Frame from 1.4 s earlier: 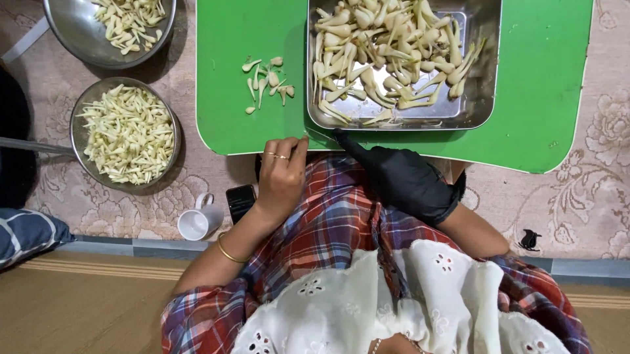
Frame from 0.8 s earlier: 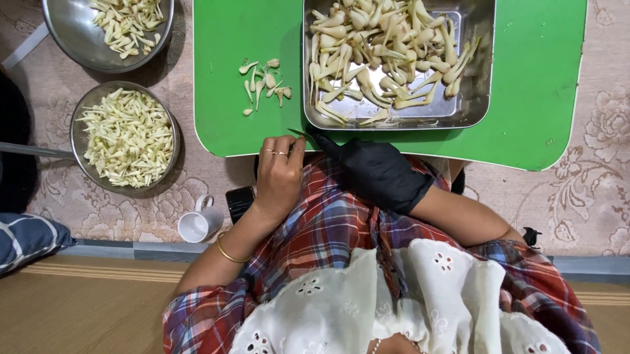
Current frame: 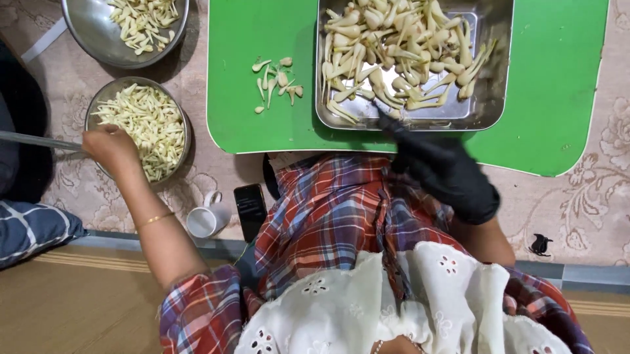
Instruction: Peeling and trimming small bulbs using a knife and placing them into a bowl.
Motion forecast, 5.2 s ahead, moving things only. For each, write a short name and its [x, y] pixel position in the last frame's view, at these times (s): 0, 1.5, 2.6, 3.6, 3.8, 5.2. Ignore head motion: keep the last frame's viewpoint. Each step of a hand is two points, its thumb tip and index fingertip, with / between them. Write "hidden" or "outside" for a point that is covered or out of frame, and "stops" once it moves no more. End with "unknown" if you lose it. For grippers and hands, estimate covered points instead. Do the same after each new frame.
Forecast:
small paring knife: [388, 122] [423, 112] [403, 129] [418, 123] [404, 137] [407, 152]
small pale bulb with stem: hidden [356, 113] [405, 120] [404, 127] [406, 123] [401, 144]
left hand: [110, 138]/[118, 129] [354, 117]/[358, 97] [399, 128]/[402, 119] [405, 131]/[400, 133] [400, 130]/[403, 123] [400, 151]/[395, 140]
right hand: [406, 161]/[389, 129] [406, 153]/[418, 106] [420, 157]/[411, 129] [422, 159]/[418, 128] [416, 170]/[412, 128] [427, 171]/[407, 143]

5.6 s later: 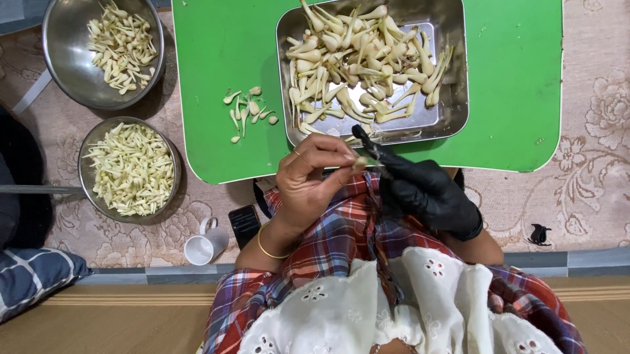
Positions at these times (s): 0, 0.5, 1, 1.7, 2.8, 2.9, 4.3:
small paring knife: [374, 161] [376, 163] [385, 151] [361, 170] [367, 168] [366, 167] [363, 151]
right hand: [394, 184]/[377, 154] [391, 191]/[377, 162] [393, 180]/[385, 156] [378, 191]/[368, 163] [377, 193]/[368, 167] [376, 193]/[367, 167] [386, 172]/[380, 142]

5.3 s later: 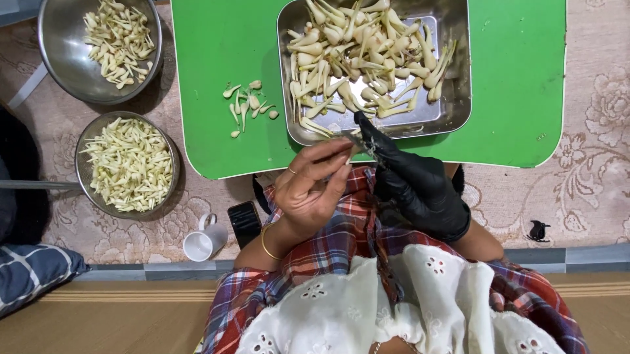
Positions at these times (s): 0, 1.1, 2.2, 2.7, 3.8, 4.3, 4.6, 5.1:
small paring knife: [366, 148] [353, 165] [356, 164] [369, 159] stops
small pale bulb with stem: [350, 156] [355, 150] [355, 153] [343, 154] [326, 140] [324, 139] [327, 140] [322, 140]
left hand: [351, 166]/[347, 160] [349, 171]/[342, 174] [354, 173]/[348, 172] [343, 169]/[338, 168] [324, 152]/[321, 153] [324, 152]/[319, 154] [327, 154]/[322, 155] [324, 154]/[318, 151]
right hand: [371, 177]/[367, 147] [376, 175]/[368, 147] [366, 179]/[357, 147] [383, 180]/[374, 152] [387, 169]/[392, 131] [392, 130]/[393, 107] [403, 137]/[404, 116] [405, 140]/[406, 118]

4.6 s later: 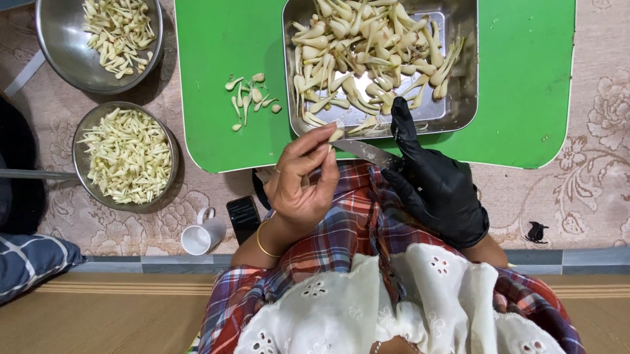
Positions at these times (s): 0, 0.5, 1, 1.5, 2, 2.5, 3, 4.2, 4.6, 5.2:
small paring knife: [369, 153] [370, 152] [369, 153] [392, 140] [357, 163] [362, 149] [359, 161] [364, 140] [369, 158] [366, 147]
small pale bulb with stem: [335, 137] [329, 136] [332, 138] [344, 145] [357, 151] [358, 153] [356, 151] [361, 154] [360, 151] [353, 151]
left hand: [334, 151]/[329, 152] [331, 151]/[325, 148] [333, 154]/[327, 153] [343, 157]/[341, 150] [348, 158]/[350, 153] [358, 158]/[349, 141] [357, 161]/[353, 137] [362, 163]/[359, 139] [359, 161]/[351, 137] [357, 159]/[350, 140]
right hand: [406, 135]/[408, 114] [408, 138]/[409, 115] [406, 141]/[405, 121] [373, 183]/[369, 144] [371, 184]/[364, 149] [376, 180]/[372, 151] [380, 181]/[367, 150] [391, 171]/[377, 138] [393, 171]/[375, 146] [382, 180]/[372, 147]

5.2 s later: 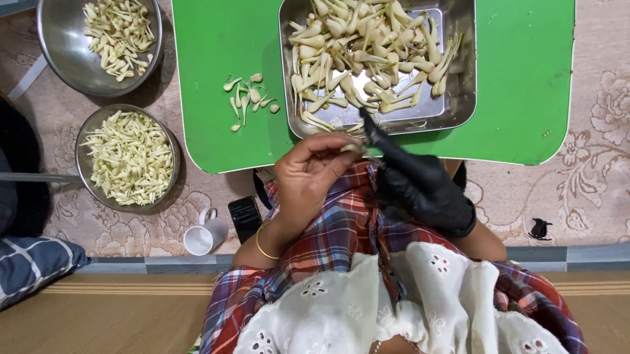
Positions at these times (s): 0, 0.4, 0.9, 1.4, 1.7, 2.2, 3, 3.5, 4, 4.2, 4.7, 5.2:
small paring knife: [364, 145] [373, 144] [351, 153] [355, 157] [354, 148] [357, 158] [351, 151] [355, 152] [351, 152] [349, 153] [355, 151] [390, 146]
small pale bulb with stem: [350, 148] [350, 150] [350, 147] [353, 147] [351, 155] [354, 151] [319, 141] [321, 146] [320, 145] [317, 140] [321, 140] [347, 148]
left hand: [355, 156]/[347, 138] [349, 158]/[341, 144] [346, 158]/[340, 148] [350, 160]/[345, 159] [350, 160]/[344, 155] [353, 162]/[348, 162] [323, 153]/[316, 150] [327, 156]/[323, 154] [328, 156]/[313, 151] [319, 151]/[313, 150] [326, 155]/[324, 152] [346, 155]/[344, 145]
right hand: [380, 177]/[370, 145] [365, 175]/[356, 144] [365, 177]/[351, 147] [368, 181]/[362, 150] [374, 167]/[368, 137] [372, 182]/[365, 151] [361, 178]/[360, 141] [364, 182]/[363, 140] [359, 177]/[360, 138] [360, 175]/[361, 137] [363, 152]/[360, 120] [374, 189]/[369, 152]

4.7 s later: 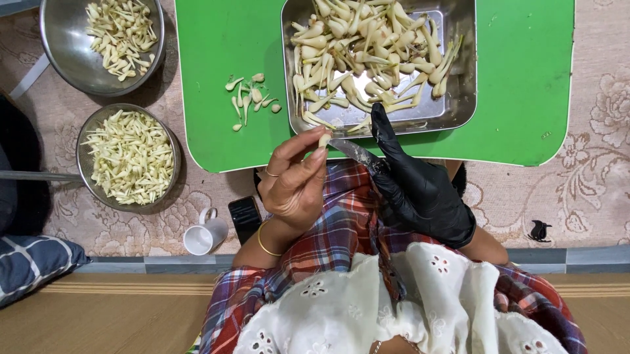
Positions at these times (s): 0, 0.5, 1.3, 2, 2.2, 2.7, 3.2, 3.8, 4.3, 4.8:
small paring knife: [356, 152] [392, 147] [394, 127] [356, 154] [351, 159] [369, 146] [351, 159] [353, 155] [377, 140] [399, 114]
small pale bulb with stem: [324, 141] [349, 149] [362, 158] [350, 144] [350, 147] [354, 148] [356, 147] [354, 147] [353, 146] [344, 139]
left hand: [328, 156]/[327, 153] [348, 156]/[346, 146] [359, 168]/[362, 138] [344, 161]/[340, 149] [342, 159]/[339, 149] [348, 158]/[341, 149] [351, 162]/[347, 156] [354, 163]/[348, 153] [343, 156]/[346, 145] [332, 145]/[337, 133]
right hand: [365, 153]/[362, 121] [376, 190]/[370, 153] [399, 160]/[397, 136] [368, 177]/[361, 144] [367, 180]/[357, 147] [382, 171]/[374, 153] [372, 180]/[366, 151] [367, 175]/[360, 148] [389, 167]/[379, 144] [408, 143]/[398, 112]

